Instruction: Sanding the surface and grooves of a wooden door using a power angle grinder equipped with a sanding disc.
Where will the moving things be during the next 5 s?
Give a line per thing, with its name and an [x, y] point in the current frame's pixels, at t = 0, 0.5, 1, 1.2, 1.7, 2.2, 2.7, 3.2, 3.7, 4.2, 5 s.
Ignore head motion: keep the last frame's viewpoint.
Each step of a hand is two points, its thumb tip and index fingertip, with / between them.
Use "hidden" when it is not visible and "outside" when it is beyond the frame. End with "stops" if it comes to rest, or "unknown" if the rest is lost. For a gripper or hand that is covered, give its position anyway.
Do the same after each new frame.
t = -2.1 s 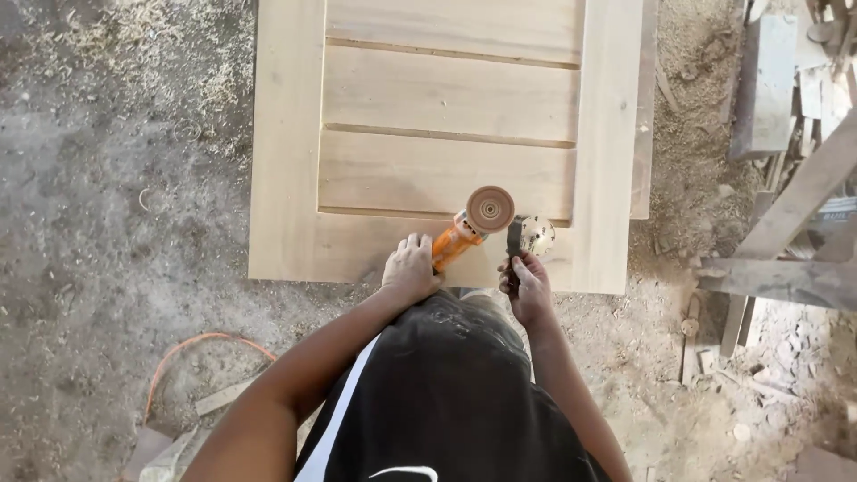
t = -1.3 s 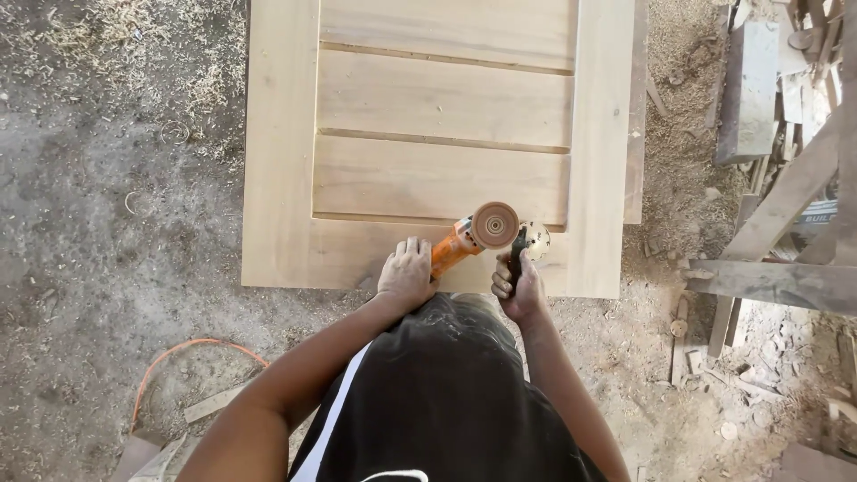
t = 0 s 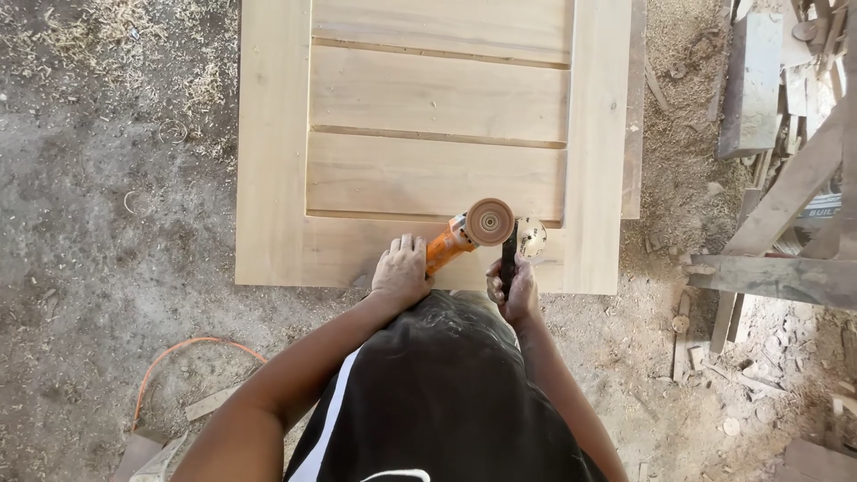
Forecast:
black spanner wrench: [509, 257] [509, 257] [505, 262] [504, 260] [517, 263] [513, 263] [515, 257] [500, 252] [500, 248] [502, 243] [522, 237]
left hand: [430, 276]/[420, 245] [430, 277]/[421, 243] [429, 276]/[420, 244] [431, 274]/[421, 243] [480, 254]/[467, 205] [479, 253]/[477, 211] [480, 258]/[478, 216] [480, 256]/[481, 214] [482, 256]/[480, 215] [483, 250]/[481, 215] [476, 248]/[474, 215]
right hand: [519, 253]/[494, 272] [521, 255]/[493, 273] [516, 254]/[488, 273] [516, 252]/[487, 271] [523, 273]/[513, 271] [512, 268]/[503, 270] [512, 264]/[504, 267] [501, 258]/[491, 263] [499, 256]/[491, 265] [504, 243]/[493, 262] [517, 234]/[539, 254]

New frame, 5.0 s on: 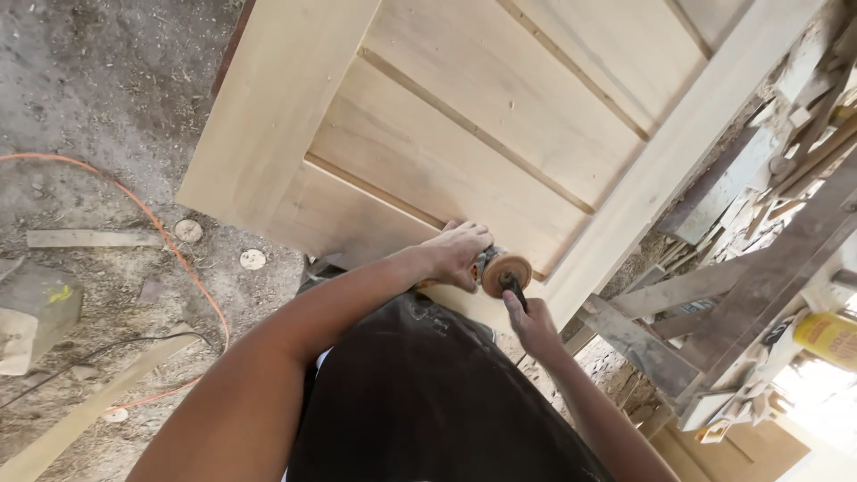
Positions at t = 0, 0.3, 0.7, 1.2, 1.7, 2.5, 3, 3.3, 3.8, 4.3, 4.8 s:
black spanner wrench: [516, 293] [532, 284] [538, 207] [530, 197] stops
worn reddish sanding disc with white back: [506, 276] [511, 283] [510, 272] [510, 269] [514, 280] [525, 287] [539, 300] [535, 303] [580, 287] [562, 221] [555, 225]
brown backing disc with purple centre: hidden hidden hidden hidden hidden [522, 295] [534, 316] [518, 306] [552, 300] [508, 312] [491, 318]
small metal lock nut: [508, 278] [514, 285] [512, 273] [511, 270] [514, 283] [528, 292] [550, 291] [562, 290] [583, 289] [565, 227] [574, 238]
left hand: [472, 288]/[486, 251] [471, 291]/[488, 252] [475, 293]/[493, 254] [476, 293]/[491, 257] [476, 290]/[492, 254] [475, 293]/[487, 258] [531, 327]/[545, 294] [525, 301]/[540, 292] [544, 286]/[555, 289] [478, 290]/[481, 288] [457, 297]/[461, 297]
right hand: [514, 290]/[523, 319] [524, 282]/[555, 291] [535, 226]/[546, 222] [523, 285]/[529, 263] [491, 307]/[526, 282] [505, 313]/[535, 288] [516, 329]/[542, 299] [520, 340]/[543, 303] [614, 309]/[581, 279] [565, 235]/[559, 228] [543, 276]/[553, 263]

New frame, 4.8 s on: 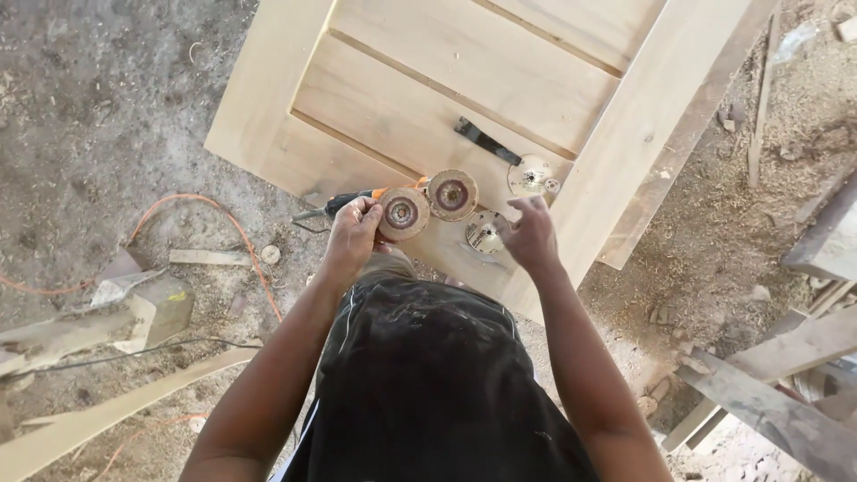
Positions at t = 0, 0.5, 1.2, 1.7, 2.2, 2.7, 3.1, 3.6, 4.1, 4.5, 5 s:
orange angle grinder: [382, 197] [382, 197] [382, 197] [382, 197] [382, 197] [382, 197] [382, 197] [413, 207] [417, 205] [413, 201] [408, 200]
brown sanding disc with white printed back: [485, 234] [486, 231] [473, 251] [517, 232] [507, 219] [507, 227] [477, 214] [452, 199] [450, 198] [454, 202] [446, 194]
brown backing disc with purple centre: [400, 213] [409, 169] [432, 161] [452, 198] [455, 203] [451, 201] [450, 48] stops
small metal lock nut: [552, 185] [552, 185] [552, 185] [552, 185] [552, 185] [552, 185] [552, 185] [552, 185] [552, 185] [552, 185] [535, 189]
left hand: [379, 204]/[388, 209] [376, 151]/[382, 157] [401, 137]/[405, 145] [425, 176]/[437, 159] [435, 190]/[439, 156] [432, 179]/[435, 173] [411, 122]/[404, 133] [433, 182]/[436, 164] [434, 181]/[438, 158] [439, 194]/[440, 176] [433, 183]/[439, 169]
right hand: [500, 214]/[511, 200] [481, 244]/[501, 223] [466, 259]/[491, 248] [514, 242]/[522, 234] [509, 228]/[515, 220] [510, 236]/[515, 230] [484, 219]/[491, 209] [451, 206]/[477, 195] [450, 194]/[464, 191] [454, 197]/[467, 202] [530, 187]/[533, 187]

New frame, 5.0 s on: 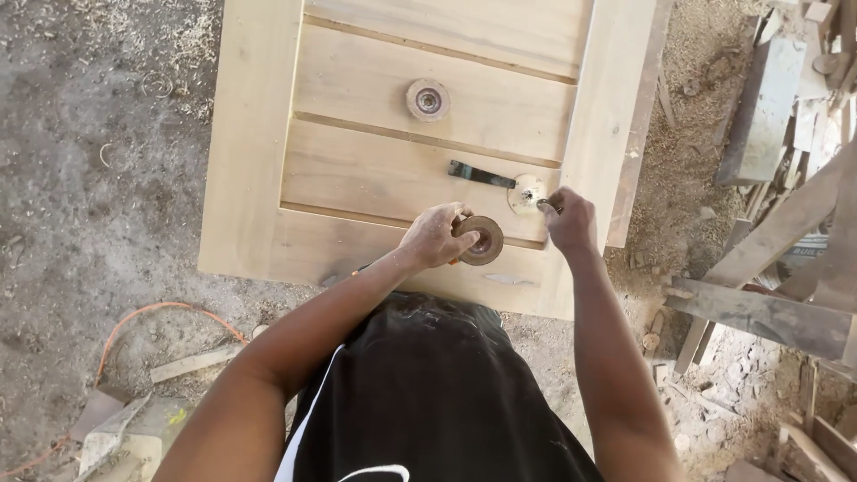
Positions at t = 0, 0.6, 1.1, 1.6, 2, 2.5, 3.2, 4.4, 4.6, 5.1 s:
orange angle grinder: [439, 254] [417, 262] [411, 260] [412, 259] [412, 271] [420, 276] [430, 277] [422, 270] [420, 267] [408, 260]
black spanner wrench: [482, 175] [482, 175] [482, 175] [482, 175] [482, 175] [482, 175] [482, 175] [476, 175] [480, 166] [508, 233]
brown sanding disc with white printed back: [478, 240] [475, 242] [477, 244] [484, 244] [482, 257] [483, 265] [482, 270] [479, 249] stops
small metal lock nut: [544, 205] [474, 241] [463, 241] [481, 244] [479, 259] [481, 268] [483, 276] [477, 250] [477, 248] [473, 241]
left hand: [476, 238]/[471, 221] [445, 245]/[447, 217] [455, 271]/[459, 239] [459, 270]/[462, 239] [457, 277]/[463, 241] [460, 281]/[467, 240] [466, 289]/[468, 247] [456, 272]/[462, 239] [456, 269]/[464, 236] [454, 265]/[460, 235]
right hand: [543, 206]/[546, 205] [482, 241]/[483, 234] [476, 234]/[465, 215] [486, 247]/[511, 246] [489, 263]/[505, 258] [484, 264]/[490, 250] [488, 266]/[485, 251] [482, 181]/[481, 161] [482, 170]/[480, 155] [505, 235]/[517, 238]

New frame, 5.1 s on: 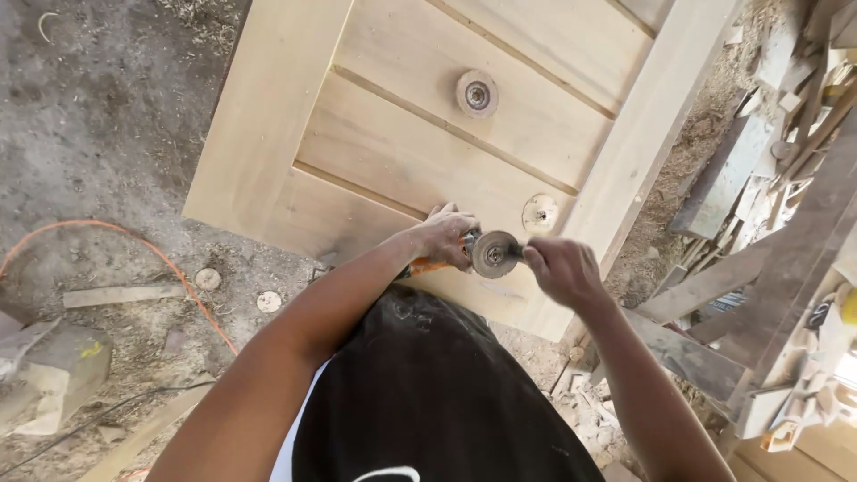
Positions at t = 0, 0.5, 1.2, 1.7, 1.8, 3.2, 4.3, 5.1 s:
orange angle grinder: [431, 261] [430, 261] [429, 263] [433, 262] [430, 262] [465, 271] [452, 267] outside
black spanner wrench: [528, 253] [518, 253] [518, 258] [528, 259] [542, 228] [526, 201] [526, 201] hidden
brown sanding disc with white printed back: [495, 254] [495, 252] [497, 256] [499, 254] [496, 255] [498, 255] [487, 253] outside
left hand: [466, 271]/[475, 241] [466, 272]/[475, 241] [469, 270]/[474, 241] [471, 269]/[476, 241] [465, 272]/[474, 244] [493, 265]/[500, 238] [455, 303]/[452, 247] outside
right hand: [524, 254]/[534, 259] [507, 255]/[525, 257] [502, 257]/[523, 266] [511, 253]/[529, 261] [529, 229]/[533, 241] [508, 261]/[506, 256] [520, 283]/[515, 282] outside

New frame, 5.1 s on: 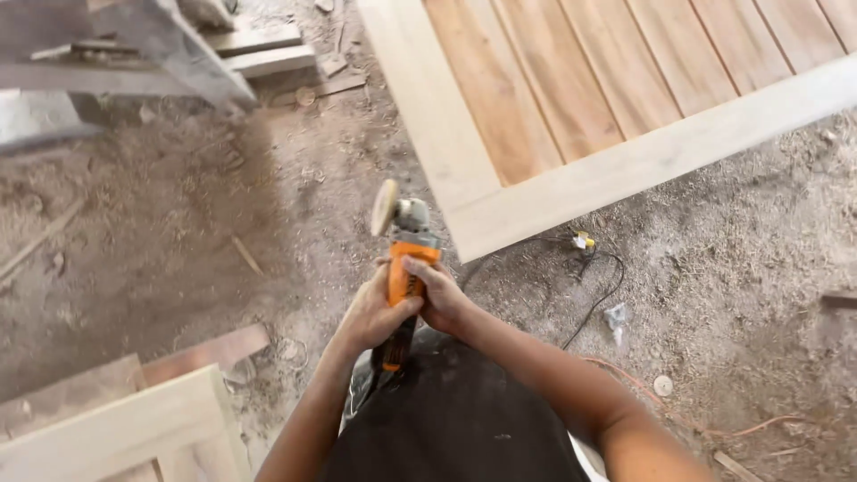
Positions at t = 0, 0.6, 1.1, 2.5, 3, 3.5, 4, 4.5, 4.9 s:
orange angle grinder: [408, 278] [557, 163] [401, 8] [394, 20] outside [589, 10] [625, 9] [617, 12] [585, 21]
brown sanding disc with white printed back: [384, 208] [610, 112] outside [450, 53] outside [622, 23] [641, 10] [630, 15] [595, 29]
black power cord: [609, 288] [609, 288] hidden [559, 131] [610, 113] stops
left hand: [415, 306]/[404, 269] [308, 249]/[300, 246] unknown
right hand: [403, 263]/[391, 255] [575, 147]/[559, 141] [406, 4]/[415, 7] [402, 21]/[419, 43] outside outside/[609, 12] outside/[628, 19] [603, 7]/[616, 25] [571, 19]/[582, 38]

